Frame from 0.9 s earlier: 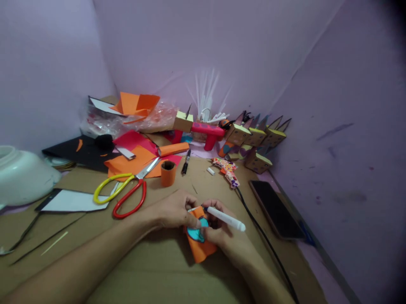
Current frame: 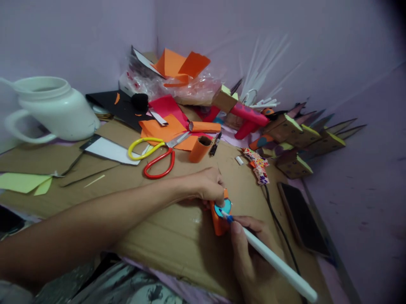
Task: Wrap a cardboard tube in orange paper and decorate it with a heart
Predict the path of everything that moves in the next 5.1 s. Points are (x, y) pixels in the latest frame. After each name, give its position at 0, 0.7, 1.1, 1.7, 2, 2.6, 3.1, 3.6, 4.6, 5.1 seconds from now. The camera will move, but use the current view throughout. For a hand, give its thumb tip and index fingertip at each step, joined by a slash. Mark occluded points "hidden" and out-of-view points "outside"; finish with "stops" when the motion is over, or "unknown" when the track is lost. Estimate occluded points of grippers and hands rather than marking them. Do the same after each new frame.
white marker with blue tip: (268, 255) (256, 250) (256, 250) (254, 246) (254, 246) (253, 248) (252, 249) (242, 246) stops
right hand: (235, 223)/(232, 222) (225, 218)/(224, 216) (227, 218)/(226, 216) (228, 219)/(225, 219) (228, 218)/(225, 218) (228, 220)/(224, 222) (228, 220)/(225, 221) (226, 221)/(226, 220) (224, 220)/(223, 219) (223, 223)/(222, 221)

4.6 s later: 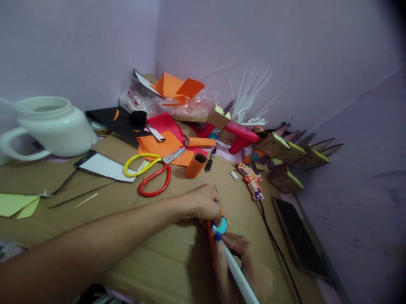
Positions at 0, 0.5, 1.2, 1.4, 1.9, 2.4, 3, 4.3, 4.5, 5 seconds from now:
white marker with blue tip: (237, 271) (238, 273) (236, 273) (236, 275) (237, 277) (244, 284) (239, 281) stops
right hand: (221, 242)/(220, 242) (221, 246)/(220, 243) (220, 243)/(219, 244) (220, 245)/(220, 244) (221, 247)/(219, 247) (225, 250)/(222, 251) (223, 248)/(219, 247) (222, 245)/(220, 245) (223, 250)/(221, 249) (221, 249)/(219, 248)

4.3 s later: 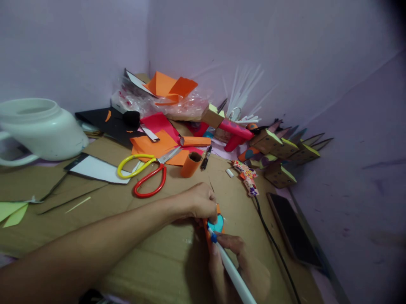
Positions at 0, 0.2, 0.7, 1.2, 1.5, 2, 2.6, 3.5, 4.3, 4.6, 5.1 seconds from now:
flattened orange paper-wrapped tube: (213, 229) (213, 228) (214, 229) (214, 228) (213, 228) (214, 228) (214, 229) (217, 207) (220, 201) stops
white marker with blue tip: (233, 272) (233, 273) (234, 274) (232, 270) (233, 268) (234, 272) (234, 272) (270, 255) (249, 256) (246, 253) (244, 253)
blue heart cutout: (216, 224) (216, 224) (216, 225) (216, 225) (217, 225) (216, 226) (216, 226) (216, 205) (220, 199) stops
left hand: (213, 222)/(215, 218) (213, 223)/(214, 217) (213, 222)/(215, 218) (214, 222)/(215, 218) (214, 223)/(215, 220) (214, 223)/(216, 220) (213, 223)/(215, 220) (215, 202)/(211, 199) (220, 196)/(212, 195) stops
right hand: (217, 243)/(216, 243) (218, 247)/(216, 247) (217, 246)/(214, 246) (216, 242)/(213, 241) (218, 240)/(216, 241) (216, 244)/(215, 244) (216, 244)/(215, 243) (249, 230)/(241, 235) (228, 227)/(226, 229) (226, 227)/(223, 228) (224, 226)/(222, 227)

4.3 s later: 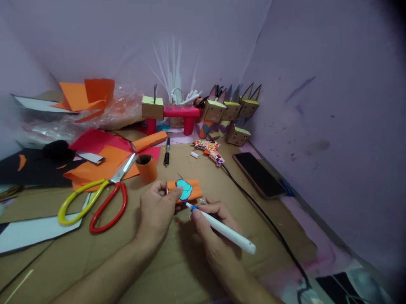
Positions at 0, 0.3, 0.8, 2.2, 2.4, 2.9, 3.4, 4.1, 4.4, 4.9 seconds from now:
flattened orange paper-wrapped tube: (185, 191) (185, 191) (185, 191) (186, 192) (186, 192) (187, 195) (194, 200) (192, 204) (189, 210) (189, 209)
white marker with blue tip: (219, 227) (217, 226) (216, 226) (223, 222) (224, 221) (229, 217) (243, 200) (226, 209) (248, 184) (223, 196)
blue heart cutout: (184, 189) (185, 189) (184, 189) (185, 191) (186, 191) (187, 194) (192, 199) (193, 200) (189, 207) (188, 207)
left hand: (183, 186)/(176, 189) (184, 187)/(176, 190) (184, 187)/(176, 190) (185, 189)/(176, 190) (186, 191)/(177, 190) (188, 190)/(179, 192) (193, 194)/(186, 193) (202, 200)/(193, 198) (198, 204)/(191, 202) (198, 207)/(193, 203)
right hand: (195, 212)/(196, 215) (194, 213)/(193, 215) (193, 213)/(193, 214) (200, 208)/(199, 211) (202, 205)/(201, 210) (208, 199)/(206, 206) (219, 190)/(219, 179) (195, 204)/(205, 193) (222, 178)/(214, 171) (204, 191)/(199, 188)

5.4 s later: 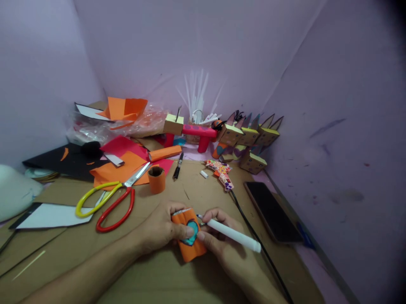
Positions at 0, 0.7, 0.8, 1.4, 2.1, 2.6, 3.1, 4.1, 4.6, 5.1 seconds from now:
white marker with blue tip: (230, 233) (235, 226) (233, 227) (232, 229) (232, 233) (233, 238) (235, 240) (232, 236) (231, 240) (226, 240)
right hand: (195, 234)/(202, 224) (210, 218)/(208, 222) (208, 219)/(206, 223) (205, 222)/(202, 225) (205, 225)/(204, 231) (206, 230)/(204, 235) (207, 235)/(205, 242) (203, 234)/(203, 240) (204, 238)/(202, 245) (200, 239)/(199, 246)

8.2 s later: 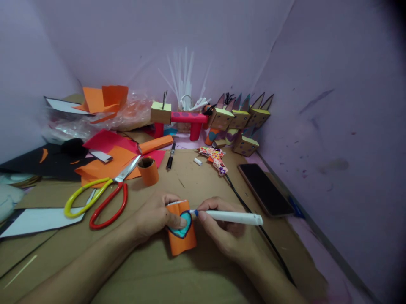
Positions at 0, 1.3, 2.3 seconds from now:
flattened orange paper-wrapped tube: (181, 227) (182, 212) (199, 185)
white marker with blue tip: (227, 216) (216, 212) (233, 201)
blue heart cutout: (183, 225) (184, 210) (179, 190)
left hand: (190, 225)/(187, 220) (192, 209)/(187, 205) (179, 189)/(178, 173)
right hand: (200, 214)/(197, 217) (193, 218)/(195, 201) (208, 197)/(213, 187)

